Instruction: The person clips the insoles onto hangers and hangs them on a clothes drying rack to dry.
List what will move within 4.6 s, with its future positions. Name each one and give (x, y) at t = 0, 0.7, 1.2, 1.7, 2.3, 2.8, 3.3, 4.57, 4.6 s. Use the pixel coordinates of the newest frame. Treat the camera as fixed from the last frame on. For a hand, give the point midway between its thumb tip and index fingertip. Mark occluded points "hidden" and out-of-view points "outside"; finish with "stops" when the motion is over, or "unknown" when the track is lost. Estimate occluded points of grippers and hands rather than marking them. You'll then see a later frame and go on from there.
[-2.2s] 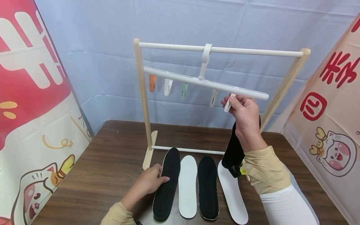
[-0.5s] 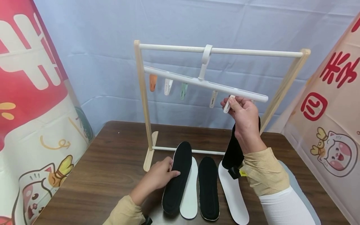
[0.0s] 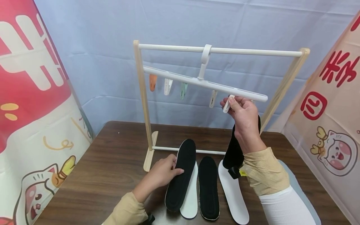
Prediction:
black insole: (181, 175) (187, 170) (194, 166) (197, 164) (201, 161) (205, 158) (207, 155) (210, 148) (210, 148)
left hand: (184, 168) (189, 164) (196, 160) (198, 158) (202, 155) (205, 153) (207, 150) (209, 144) (210, 143)

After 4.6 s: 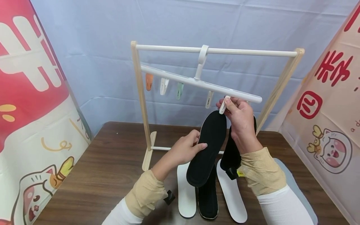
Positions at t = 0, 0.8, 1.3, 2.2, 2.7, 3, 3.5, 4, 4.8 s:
black insole: (208, 148) (209, 146) (209, 145) (211, 143) (211, 142) (212, 140) (212, 134) (214, 133) (213, 131)
left hand: (207, 143) (208, 141) (208, 140) (209, 138) (210, 138) (210, 140) (202, 144) (196, 147) (183, 170)
right hand: (229, 97) (229, 97) (229, 97) (229, 97) (229, 98) (229, 98) (228, 98) (228, 99) (226, 105)

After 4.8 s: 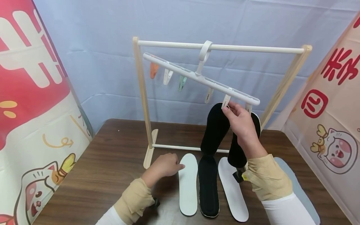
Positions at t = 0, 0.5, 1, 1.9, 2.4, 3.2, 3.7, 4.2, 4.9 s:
left hand: (184, 168) (183, 174) (185, 177) (186, 177) (187, 175) stops
right hand: (229, 103) (228, 112) (228, 121) (230, 132) (231, 133) (232, 128) (229, 123) (225, 118) (222, 110)

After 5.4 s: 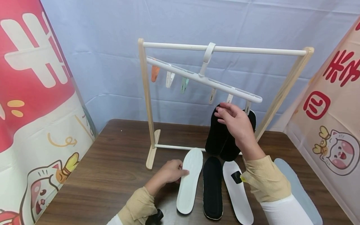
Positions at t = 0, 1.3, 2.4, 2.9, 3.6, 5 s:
white insole: (190, 181) (190, 178) (190, 173) (190, 173) (190, 169) (195, 161)
left hand: (191, 173) (190, 170) (190, 165) (191, 165) (191, 161) (194, 154)
right hand: (223, 106) (218, 97) (216, 91) stops

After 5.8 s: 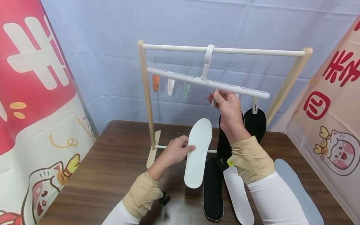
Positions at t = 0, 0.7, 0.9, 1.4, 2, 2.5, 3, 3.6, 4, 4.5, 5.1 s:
white insole: (198, 153) (200, 149) (201, 148) (202, 145) (202, 141) (202, 140) (202, 140) (202, 139) (203, 138) stops
left hand: (197, 146) (199, 143) (199, 142) (200, 140) (201, 136) (202, 134) stops

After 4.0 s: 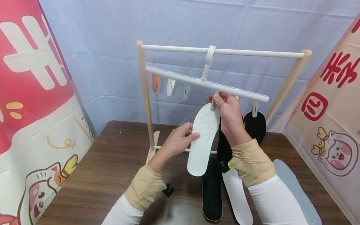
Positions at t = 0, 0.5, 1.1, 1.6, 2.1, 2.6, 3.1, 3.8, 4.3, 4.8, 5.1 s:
white insole: (203, 139) (204, 138) (204, 136) (205, 135) (206, 133) (206, 132) (206, 131) (211, 131) (214, 133) (217, 133) (218, 134)
left hand: (202, 133) (203, 132) (202, 133) (203, 133) (203, 134) (203, 135) (202, 139) (193, 134) (183, 125) (172, 115) (165, 108)
right hand: (218, 94) (218, 94) (217, 95) (218, 100) (220, 108) (218, 116) (216, 124) (221, 127) (225, 127) (227, 128) (228, 127)

